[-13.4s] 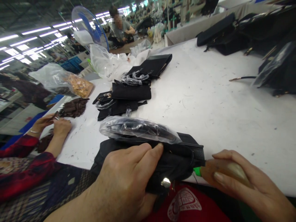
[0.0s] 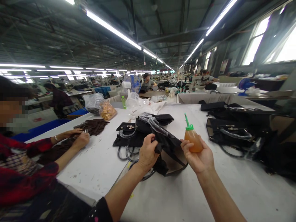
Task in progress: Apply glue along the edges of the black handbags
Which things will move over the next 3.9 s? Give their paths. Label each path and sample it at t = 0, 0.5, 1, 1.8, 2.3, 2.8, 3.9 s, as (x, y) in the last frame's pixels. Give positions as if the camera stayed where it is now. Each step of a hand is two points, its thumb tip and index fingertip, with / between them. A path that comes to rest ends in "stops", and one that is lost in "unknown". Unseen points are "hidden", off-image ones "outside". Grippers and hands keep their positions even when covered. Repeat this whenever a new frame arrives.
glue bottle with green nozzle: (193, 140) (194, 144) (216, 190) (244, 200) (231, 178) (232, 182) (238, 190)
black handbag with wrapped handles: (167, 153) (166, 152) (162, 174) (166, 196) (167, 195) (166, 197) (167, 199)
left hand: (158, 148)/(159, 146) (165, 157)/(160, 141) (164, 142)/(163, 143) (185, 167)/(185, 164) stops
right hand: (196, 137)/(191, 132) (197, 140)/(194, 137) (218, 179)/(200, 171) (241, 194)/(240, 188) (226, 176)/(228, 172) (226, 179)/(226, 174) (233, 189)/(232, 182)

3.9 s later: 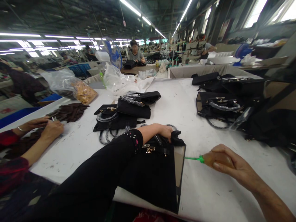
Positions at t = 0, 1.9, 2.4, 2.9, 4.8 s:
glue bottle with green nozzle: (216, 161) (212, 169) (213, 178) (215, 187) (212, 171)
right hand: (212, 160)/(212, 154) (211, 173)/(210, 166) (212, 181)/(210, 173) (213, 189)/(211, 178) (211, 174)/(211, 164)

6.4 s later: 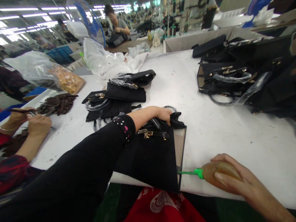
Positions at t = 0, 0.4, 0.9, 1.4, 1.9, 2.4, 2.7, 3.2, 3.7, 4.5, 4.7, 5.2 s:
glue bottle with green nozzle: (219, 175) (217, 176) (218, 179) (218, 177) (214, 164) (219, 178) (217, 188) (216, 194) (216, 188) (213, 199) (216, 202) (216, 205)
black handbag with wrapped handles: (152, 154) (150, 153) (149, 153) (150, 151) (158, 153) (160, 166) (162, 166) (160, 169) (162, 167) (160, 168) (159, 167) (153, 177)
left hand: (169, 127)/(171, 125) (169, 127)/(170, 125) (169, 127)/(170, 125) (165, 120)/(166, 118) (156, 125)/(159, 123) (153, 146)/(156, 143) (152, 147)/(154, 145) (149, 155)/(151, 152) (146, 156)/(149, 153) (145, 158)/(149, 157) (143, 161)/(147, 161) (132, 173)/(141, 165)
right hand: (214, 170)/(211, 167) (215, 171)/(212, 169) (214, 177)/(211, 173) (215, 179)/(214, 168) (211, 164)/(213, 153) (216, 178)/(218, 167) (215, 189)/(216, 177) (215, 191)/(214, 179) (214, 192)/(215, 180) (211, 200)/(212, 188) (211, 202)/(212, 190) (213, 199)/(210, 188)

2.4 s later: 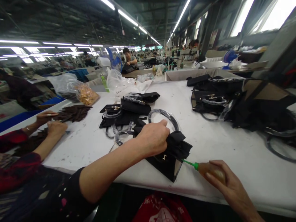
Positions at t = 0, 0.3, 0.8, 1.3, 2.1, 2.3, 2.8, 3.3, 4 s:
glue bottle with green nozzle: (210, 172) (209, 178) (209, 183) (208, 178) (207, 187) (208, 189) (209, 190) (206, 192) (210, 194)
black handbag with wrapped handles: (166, 154) (167, 154) (166, 155) (167, 154) (166, 154) (165, 153) (162, 157) (158, 161) (158, 161)
left hand: (162, 139)/(163, 139) (161, 139)/(162, 140) (159, 144)/(159, 144) (157, 145)/(158, 145) (157, 145)/(158, 147) (155, 146)/(157, 149) (149, 152)/(154, 149) (144, 159)/(148, 159) (143, 160)/(148, 160)
right hand: (208, 171)/(210, 164) (207, 177)/(208, 170) (208, 180)/(207, 172) (207, 181)/(207, 172) (205, 188)/(206, 179) (205, 188)/(206, 181) (205, 183)/(204, 181) (204, 191)/(205, 184) (205, 190)/(206, 182)

